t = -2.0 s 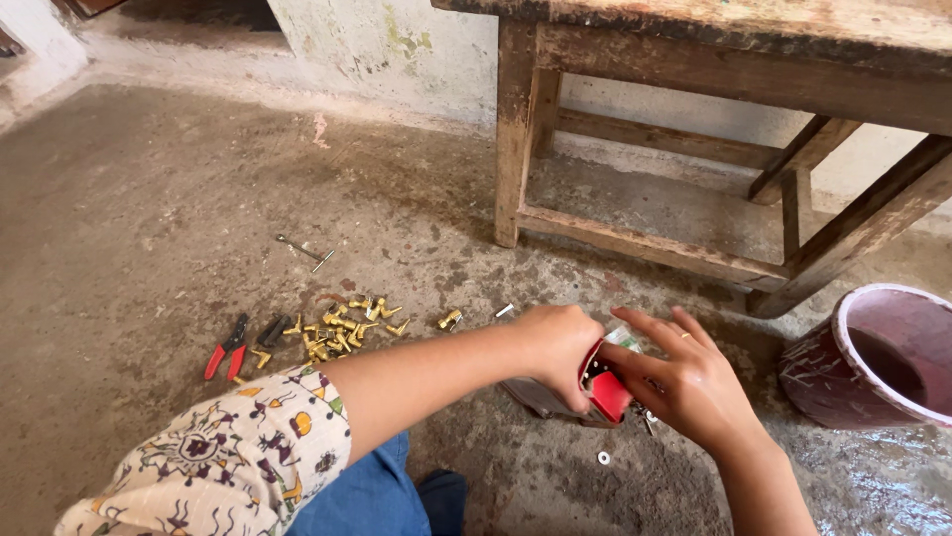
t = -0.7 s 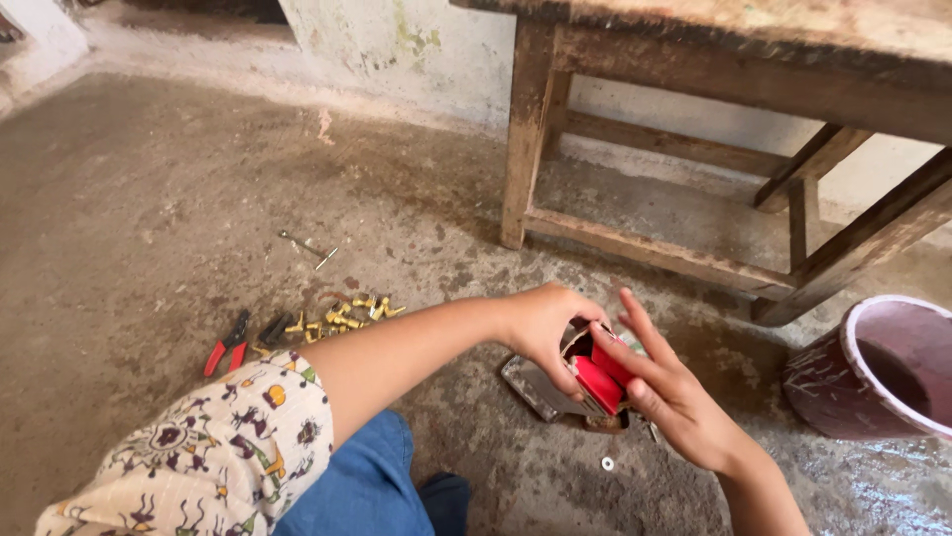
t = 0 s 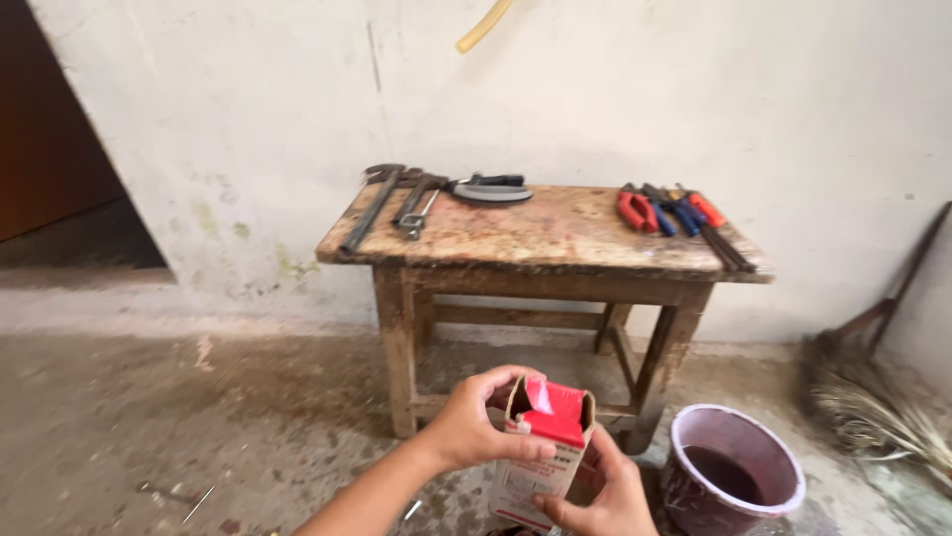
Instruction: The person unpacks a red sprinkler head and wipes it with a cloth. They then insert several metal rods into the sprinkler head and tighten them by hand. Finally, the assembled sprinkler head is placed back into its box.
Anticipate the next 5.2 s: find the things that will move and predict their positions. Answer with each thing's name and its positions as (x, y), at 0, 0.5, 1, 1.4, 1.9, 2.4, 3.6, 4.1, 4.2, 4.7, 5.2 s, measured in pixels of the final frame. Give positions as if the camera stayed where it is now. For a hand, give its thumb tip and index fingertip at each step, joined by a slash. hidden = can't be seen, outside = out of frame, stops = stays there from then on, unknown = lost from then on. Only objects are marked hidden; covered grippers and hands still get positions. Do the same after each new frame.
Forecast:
red and white cardboard box: (538, 454) (640, 229) (621, 160) (608, 169) (607, 171) (609, 170) (608, 172) (610, 165) (610, 165) (610, 165) hidden
left hand: (543, 452)/(543, 385) (572, 269)/(545, 241) (561, 263)/(523, 228) (558, 262)/(520, 230) (557, 264)/(517, 234) (556, 264)/(516, 234) (553, 263)/(513, 234) (552, 262)/(512, 233) (552, 262)/(512, 233) (539, 394)/(533, 347) outside/(383, 511)
right hand: (542, 500)/(555, 422) (625, 261)/(673, 237) (603, 182)/(653, 163) (587, 190)/(637, 173) (585, 196)/(632, 175) (583, 192)/(640, 172) (585, 201)/(630, 169) (613, 166)/(670, 140) (639, 161)/(687, 142) (629, 448)/(640, 421) outside/(529, 535)

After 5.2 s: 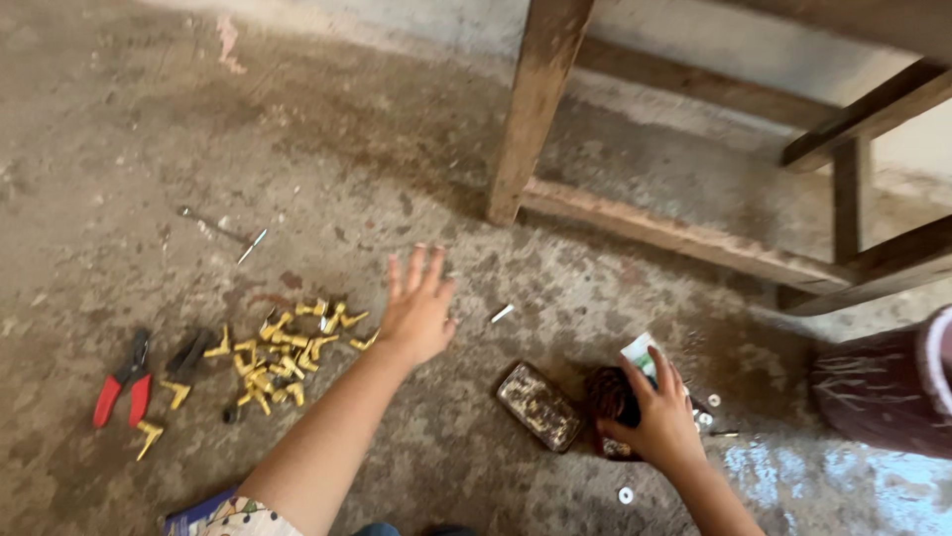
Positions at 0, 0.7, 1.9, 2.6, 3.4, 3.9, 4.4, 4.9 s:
dark cloth: (610, 396) (610, 396) (866, 360) (913, 360) (913, 370) (866, 415) outside outside
purple plastic bucket: (890, 387) (890, 387) (890, 387) (890, 387) (943, 384) (904, 418) (916, 443) (916, 443)
left hand: (453, 322)/(449, 284) (580, 461)/(595, 351) (718, 428)/(763, 341) (589, 313)/(585, 266) (848, 441)/(878, 391) (892, 448)/(938, 380) (947, 479)/outside outside
right hand: (605, 416)/(622, 355) (610, 390)/(621, 370) (814, 379)/(810, 386) outside (860, 426)/(881, 400) (820, 462)/(834, 440) outside outside/(939, 422)

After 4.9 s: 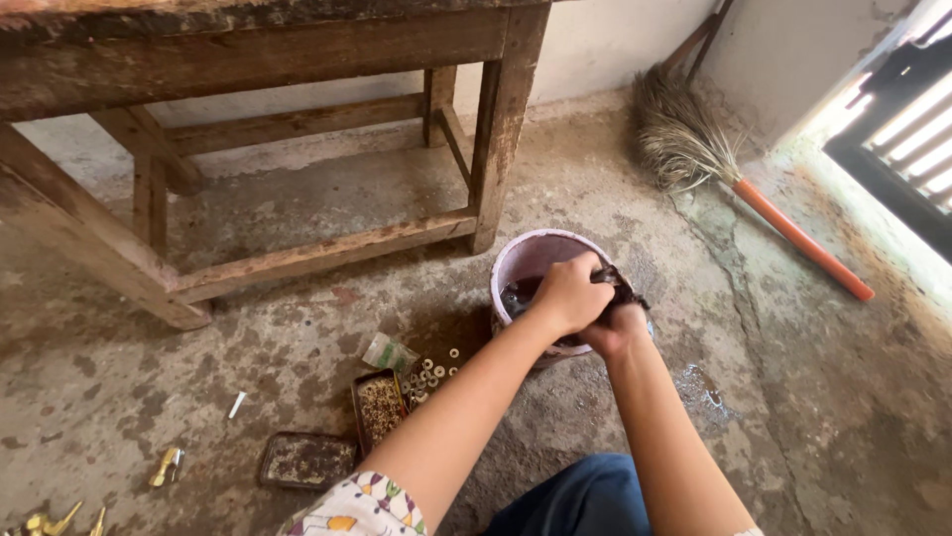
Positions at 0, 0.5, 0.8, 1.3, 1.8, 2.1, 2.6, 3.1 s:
dark cloth: (614, 290) (574, 262) (567, 257) (565, 276) (529, 261) (540, 263) (560, 268) hidden
left hand: (606, 286)/(597, 276) (606, 247)/(551, 242) (582, 246)/(569, 247) (584, 264)/(569, 287) (543, 242)/(542, 277) (567, 245)/(572, 218) (544, 314)/(538, 234) (550, 244)/(551, 227)
right hand: (604, 276)/(585, 266) (627, 253)/(601, 258) (590, 252)/(595, 243) (552, 314)/(553, 297) (535, 286)/(545, 279) (537, 290)/(544, 270) (562, 302)/(563, 256) (561, 281)/(566, 262)

